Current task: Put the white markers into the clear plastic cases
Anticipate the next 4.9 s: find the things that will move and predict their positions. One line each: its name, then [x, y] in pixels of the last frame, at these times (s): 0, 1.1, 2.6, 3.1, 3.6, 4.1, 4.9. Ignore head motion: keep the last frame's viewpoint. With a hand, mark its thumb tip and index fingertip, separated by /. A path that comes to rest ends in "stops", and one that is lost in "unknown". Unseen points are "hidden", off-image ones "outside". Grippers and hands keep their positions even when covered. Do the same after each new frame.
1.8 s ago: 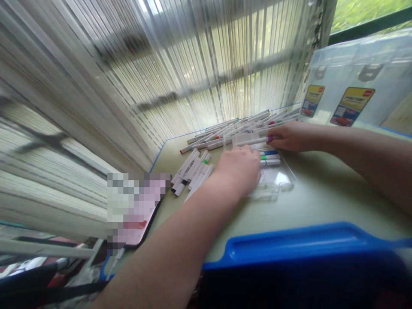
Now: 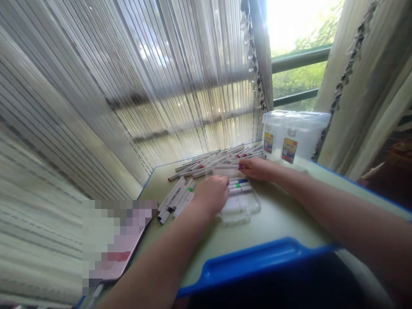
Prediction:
white marker with purple band: [232, 167] [239, 156] [244, 163] [243, 161] [243, 161] [256, 171] hidden
white marker with green end: [181, 203] hidden hidden hidden [222, 184] [219, 188] [222, 191]
left hand: [226, 187]/[227, 188] [204, 178]/[208, 180] [199, 195]/[204, 194] [204, 176]/[207, 170] [204, 164]/[206, 163] [205, 169]/[207, 167] [210, 168]/[212, 167]
right hand: [241, 170]/[241, 173] [246, 162]/[247, 161] [248, 172]/[248, 168] [249, 171]/[245, 159] [247, 166]/[244, 161] [247, 160]/[252, 166] [225, 190]/[215, 170]

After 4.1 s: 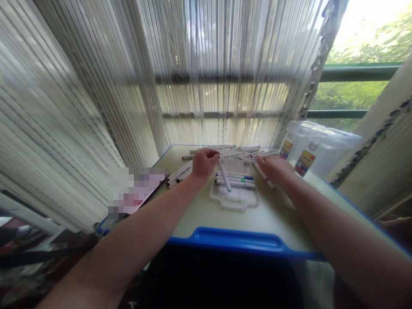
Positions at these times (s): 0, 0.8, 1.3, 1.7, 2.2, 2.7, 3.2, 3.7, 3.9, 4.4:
white marker with green end: [225, 174] [226, 176] [227, 183] [239, 147] [241, 160] [238, 156] [235, 185] [234, 186] [234, 190] [235, 204]
left hand: [217, 156]/[219, 155] [222, 156]/[224, 156] [230, 160]/[231, 158] [231, 164]/[243, 144] [231, 165]/[236, 146] [224, 160]/[227, 159] [220, 187]/[224, 185] [222, 186]/[226, 183] [217, 197]/[223, 189] [220, 205]/[222, 194]
right hand: [258, 161]/[261, 168] [229, 179]/[225, 159] [229, 175]/[229, 164] [239, 164]/[243, 168] [243, 162]/[241, 161] [245, 158]/[251, 166] [245, 190]/[243, 189] [252, 188]/[246, 184] [253, 197]/[246, 190] [262, 216]/[253, 204]

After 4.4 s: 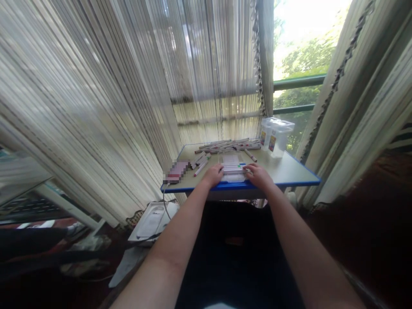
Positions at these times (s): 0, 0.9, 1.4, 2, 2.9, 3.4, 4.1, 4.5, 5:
white marker with green end: [233, 173] [231, 171] [230, 170] [230, 169] [226, 163] stops
white marker with pink end: [201, 167] [201, 167] [201, 167] [201, 167] hidden hidden [199, 169] [201, 168] [212, 171]
left hand: [223, 170]/[224, 167] [219, 172]/[223, 167] [217, 170]/[220, 164] [218, 169]/[220, 163] [222, 151]/[220, 154] [208, 154]/[209, 155] [207, 162]/[205, 161] [209, 162]/[207, 163] [213, 161]/[209, 164]
right hand: [247, 172]/[242, 168] [245, 171]/[240, 168] [241, 170]/[241, 165] [241, 173]/[241, 168] [239, 159]/[239, 161] [229, 151]/[227, 152] [231, 154]/[228, 156] [233, 154]/[229, 155] [231, 151]/[228, 152]

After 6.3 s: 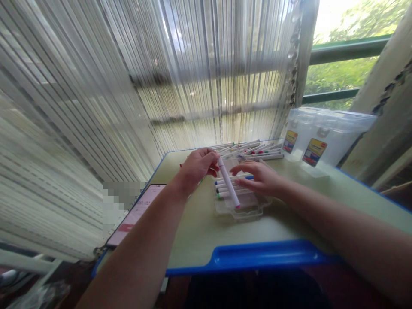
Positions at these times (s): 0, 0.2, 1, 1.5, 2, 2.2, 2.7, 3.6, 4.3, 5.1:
small clear plastic marker case: [237, 188] [237, 188] [237, 188] [237, 188] [237, 188] [237, 188] [237, 188] [237, 188] [237, 188] [245, 196]
white marker with pink end: [229, 183] [226, 163] [244, 162] [238, 188] [244, 189] [245, 189] [252, 186] [260, 185] [258, 197] [258, 197]
left hand: [219, 155]/[219, 159] [216, 155]/[215, 157] [236, 171]/[238, 171] [221, 195]/[222, 193] [222, 203]/[224, 198] [220, 202]/[222, 201] [221, 203]/[222, 202] [220, 203]/[223, 202] [220, 167]/[218, 166] [226, 182]/[228, 184]
right hand: [235, 182]/[231, 177] [236, 172]/[233, 178] [244, 166]/[239, 147] [252, 191]/[250, 190] [255, 196]/[250, 194] [256, 196]/[254, 194] [256, 196]/[256, 194] [256, 200]/[255, 194] [250, 163]/[245, 164] [259, 161]/[253, 158]

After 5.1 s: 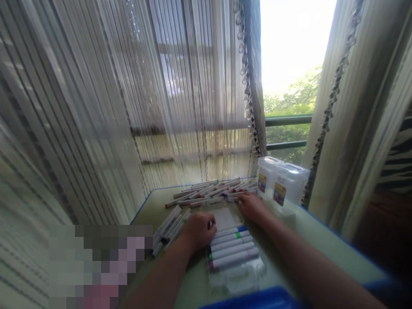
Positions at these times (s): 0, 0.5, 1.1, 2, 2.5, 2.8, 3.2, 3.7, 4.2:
small clear plastic marker case: [230, 242] [233, 247] [236, 251] [227, 244] [230, 244] [230, 243] [231, 246] [231, 249] [228, 225]
white marker with purple band: hidden [245, 204] [228, 211] [230, 275] [234, 272] [234, 272] [241, 272] stops
left hand: [213, 227]/[215, 228] [216, 220]/[217, 210] [219, 222]/[219, 219] [216, 218]/[215, 217] [216, 219]/[215, 216] [216, 219]/[215, 217] [217, 219]/[216, 217] [214, 217]/[208, 209] [202, 207]/[200, 202]
right hand: [242, 202]/[237, 198] [247, 209]/[244, 204] [229, 219]/[225, 219] [244, 273]/[235, 273] [244, 269]/[238, 268] [244, 269]/[243, 269] [229, 241]/[233, 245] [235, 227]/[231, 222] [236, 208]/[234, 209]

